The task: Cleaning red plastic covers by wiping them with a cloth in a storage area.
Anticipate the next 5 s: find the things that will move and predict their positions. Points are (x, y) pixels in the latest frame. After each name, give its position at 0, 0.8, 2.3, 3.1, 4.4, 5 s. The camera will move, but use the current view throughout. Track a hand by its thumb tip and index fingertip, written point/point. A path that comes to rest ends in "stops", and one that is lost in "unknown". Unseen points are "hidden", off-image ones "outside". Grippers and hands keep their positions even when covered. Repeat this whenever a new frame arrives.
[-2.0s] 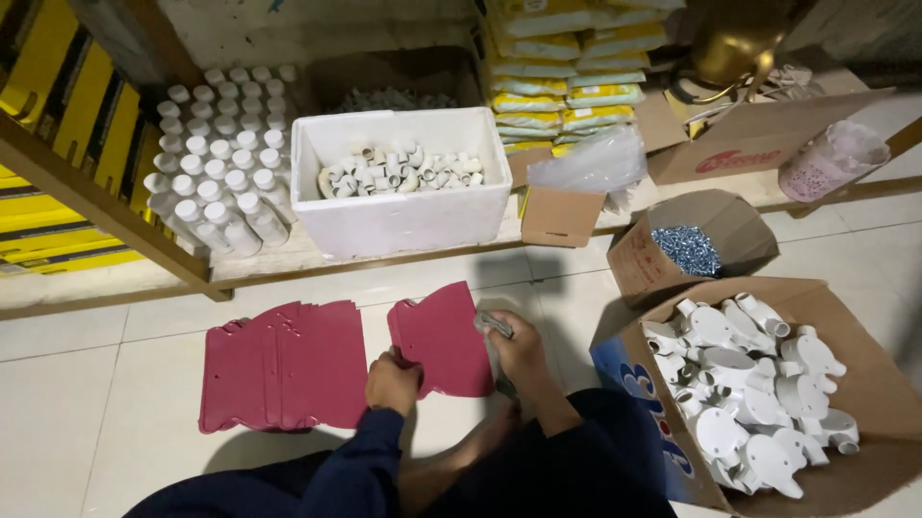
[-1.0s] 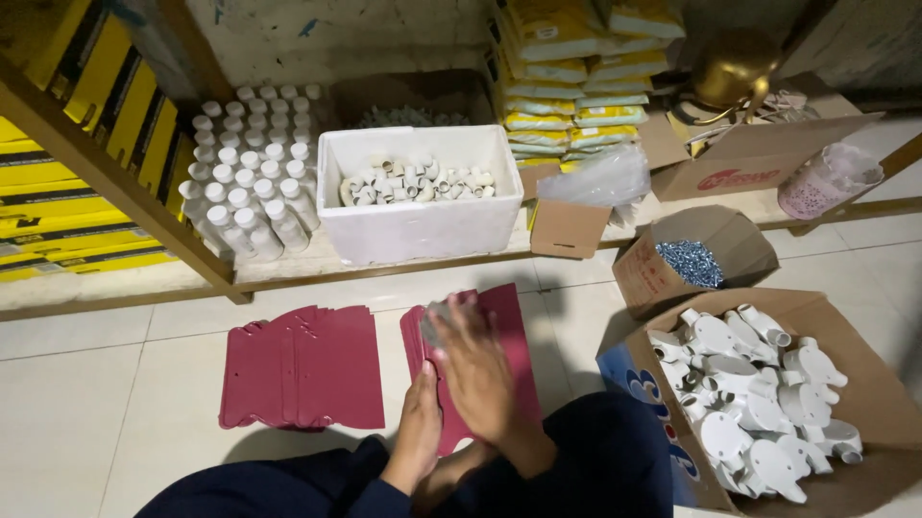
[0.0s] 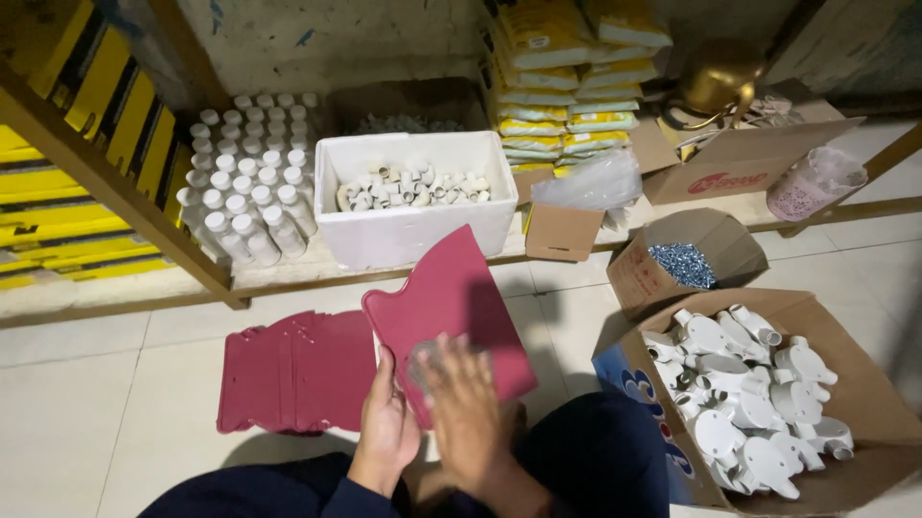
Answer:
grey cloth: (428, 363) (515, 381) (481, 307) (470, 364) (512, 374) (503, 374)
red plastic cover: (449, 324) (436, 319) (463, 360) (450, 326) (342, 371) (342, 371)
left hand: (387, 352)/(430, 342) (359, 336)/(398, 319) (415, 367)/(417, 358) (389, 346)/(403, 328) (330, 387)/(341, 381) (327, 412)/(355, 374)
right hand: (429, 399)/(419, 356) (513, 373)/(519, 342) (471, 317)/(474, 277) (448, 392)/(457, 346) (530, 356)/(515, 361) (522, 355)/(507, 355)

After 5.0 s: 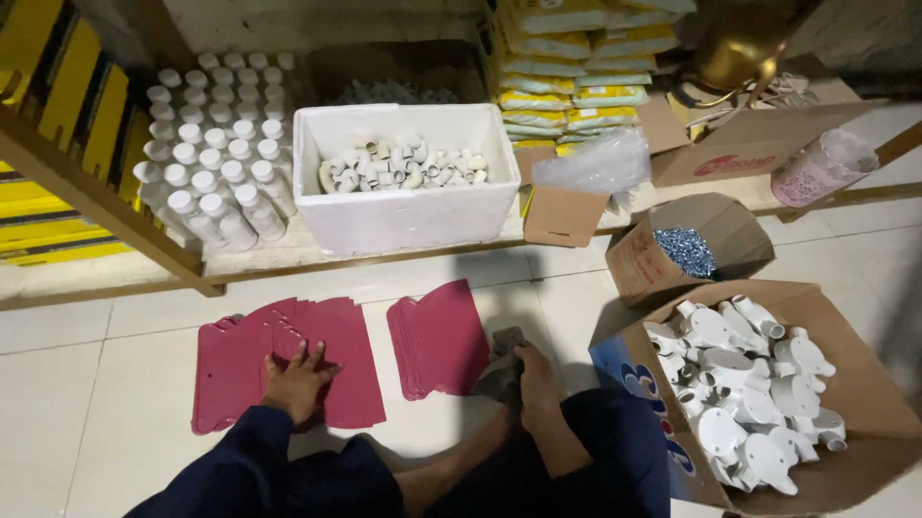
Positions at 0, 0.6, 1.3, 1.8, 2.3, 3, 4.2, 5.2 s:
grey cloth: (500, 366) (503, 367) (496, 363) (494, 367) (497, 369) (439, 332) (421, 351) (454, 374)
red plastic cover: (442, 338) (446, 333) (440, 340) (440, 336) (455, 336) (469, 333) (444, 313) (441, 308)
left hand: (314, 403)/(342, 362) (428, 358)/(389, 343) (399, 357)/(391, 355) (448, 377)/(403, 359) (454, 366)/(414, 360) (438, 408)/(435, 340) (397, 388)/(406, 344) (381, 337)/(418, 315)
right hand: (520, 347)/(503, 345) (523, 350)/(505, 350) (516, 351)/(504, 360) (513, 354)/(502, 365) (515, 355)/(509, 367) (428, 359)/(417, 315) (400, 377)/(393, 320) (418, 402)/(418, 344)

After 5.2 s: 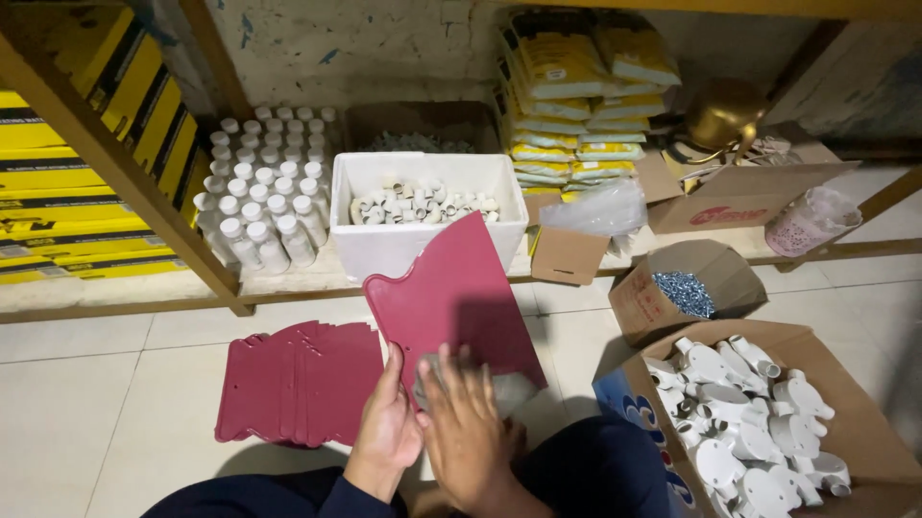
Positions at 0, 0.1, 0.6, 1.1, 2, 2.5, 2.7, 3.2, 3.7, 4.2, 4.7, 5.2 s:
grey cloth: (461, 386) (468, 379) (533, 401) (535, 357) (473, 336) (471, 380) (479, 372) (501, 382) (534, 388) (490, 386) (495, 373) (499, 374)
red plastic cover: (454, 314) (451, 315) (471, 361) (457, 341) (480, 355) (469, 337) (426, 321) (415, 323) (465, 350) (350, 378) (337, 379) (334, 384)
red plastic cover: hidden hidden (461, 404) (461, 404) (461, 404) (461, 404) (461, 404) (461, 404) (461, 404) (461, 404) (461, 404) (456, 354)
left hand: (397, 348)/(431, 333) (394, 346)/(430, 334) (427, 378)/(431, 365) (401, 335)/(420, 329) (410, 359)/(439, 361) (400, 349)/(437, 336) (365, 342)/(406, 321) (348, 337)/(383, 319) (405, 360)/(429, 349) (324, 382)/(310, 371) (324, 406)/(300, 387) (436, 397)/(413, 387)
right hand: (427, 411)/(430, 355) (437, 410)/(441, 360) (555, 346)/(526, 354) (515, 347)/(517, 330) (429, 347)/(437, 296) (426, 387)/(429, 341) (431, 400)/(434, 350) (490, 397)/(489, 360) (499, 335)/(492, 330) (490, 353)/(482, 355) (503, 351)/(501, 343) (500, 350)/(520, 351)

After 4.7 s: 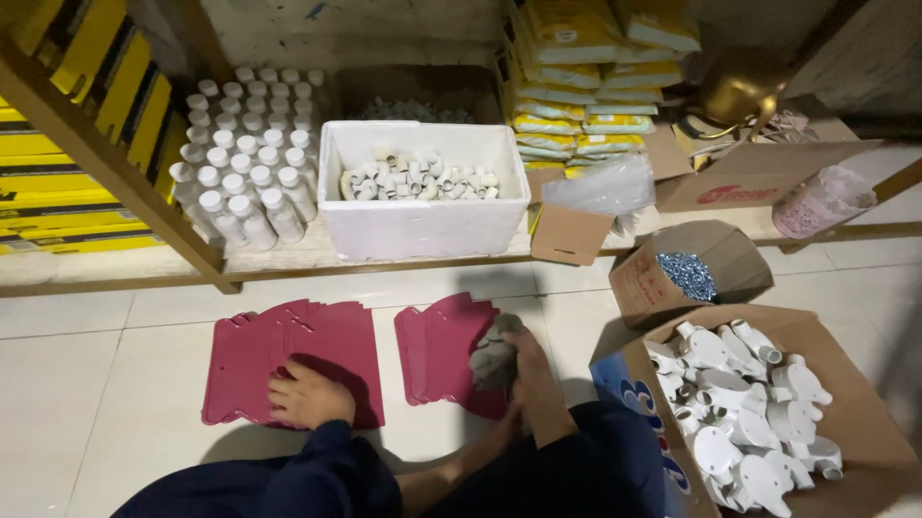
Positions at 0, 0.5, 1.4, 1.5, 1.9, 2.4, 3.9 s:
grey cloth: (494, 355) (498, 356) (445, 329) (415, 344) (407, 340) (412, 338) (523, 411)
red plastic cover: (452, 350) (451, 349) (426, 355) (428, 348) (436, 370) (448, 379) (468, 387)
left hand: (319, 386)/(294, 367) (433, 377)/(410, 366) (418, 380)/(412, 353) (413, 380)/(412, 342) (375, 352)/(400, 333) (367, 360)/(415, 335) (444, 392)/(449, 381)
right hand: (503, 334)/(501, 325) (500, 333)/(519, 332) (444, 346)/(436, 316) (410, 369)/(399, 329) (397, 367)/(384, 319) (382, 373)/(376, 320) (526, 333)/(500, 348)

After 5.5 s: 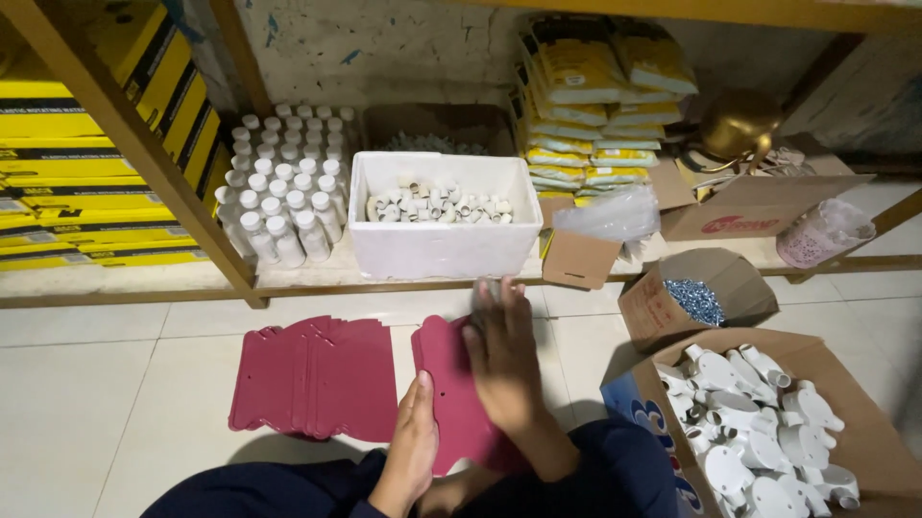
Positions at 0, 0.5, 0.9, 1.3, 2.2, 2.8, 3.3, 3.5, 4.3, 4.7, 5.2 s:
grey cloth: (493, 317) (486, 377) (505, 380) (526, 396) (495, 392) (496, 387) (494, 385) (497, 386) (454, 358) (468, 334) (440, 340)
red plastic cover: (468, 391) (466, 340) (439, 328) (456, 316) (369, 372) (373, 366) (368, 374) stops
red plastic cover: hidden hidden hidden (463, 361) (463, 361) (463, 361) (466, 343) (469, 342) (497, 327) (501, 352) (506, 366)
left hand: (419, 377)/(424, 371) (397, 350)/(409, 336) (375, 341)/(400, 323) (410, 351)/(407, 317) (356, 375)/(335, 359) (367, 379)/(356, 367) (466, 397)/(430, 381) (438, 386)/(431, 382) (455, 401)/(444, 347) (465, 431)/(461, 359) (460, 442)/(462, 373)
right hand: (469, 330)/(477, 286) (442, 407)/(448, 356) (489, 407)/(488, 366) (551, 342)/(512, 368) (488, 358)/(511, 366) (497, 363)/(494, 364) (495, 365)/(494, 366) (496, 365)/(497, 368) (466, 371)/(456, 349) (452, 358)/(455, 311) (431, 373)/(424, 326)

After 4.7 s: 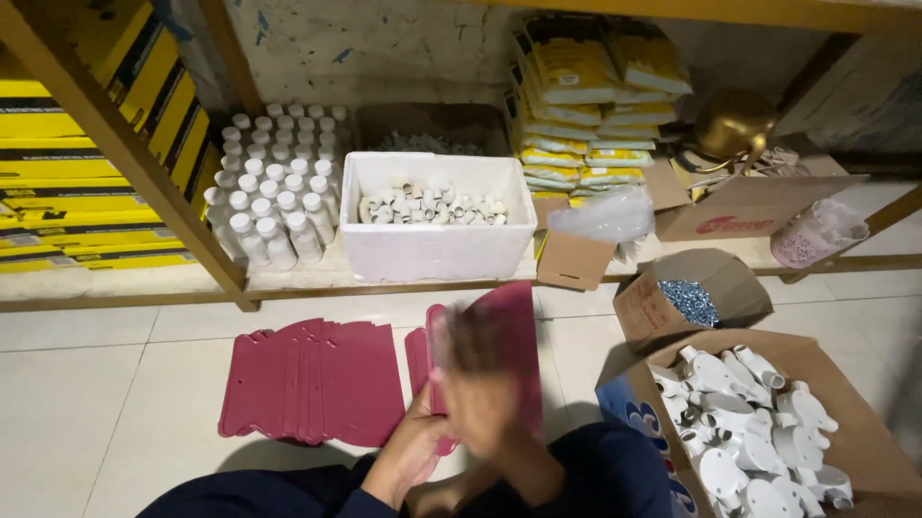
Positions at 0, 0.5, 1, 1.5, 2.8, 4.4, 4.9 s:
grey cloth: (461, 338) (433, 344) (482, 344) (422, 387) hidden (456, 350) (448, 396)
red plastic cover: (490, 360) (495, 373) (461, 339) (492, 345) (498, 380) (499, 376) (491, 339)
left hand: (459, 436)/(454, 363) (453, 447)/(456, 377) (438, 426)/(433, 382) (399, 360)/(438, 347) (393, 385)/(445, 348) (411, 373)/(443, 356) (401, 359)/(432, 358)
right hand: (444, 363)/(448, 315) (424, 378)/(416, 330) (462, 377)/(470, 328) (417, 420)/(410, 369) (529, 382)/(513, 363) (431, 387)/(439, 333) (432, 433)/(421, 386)

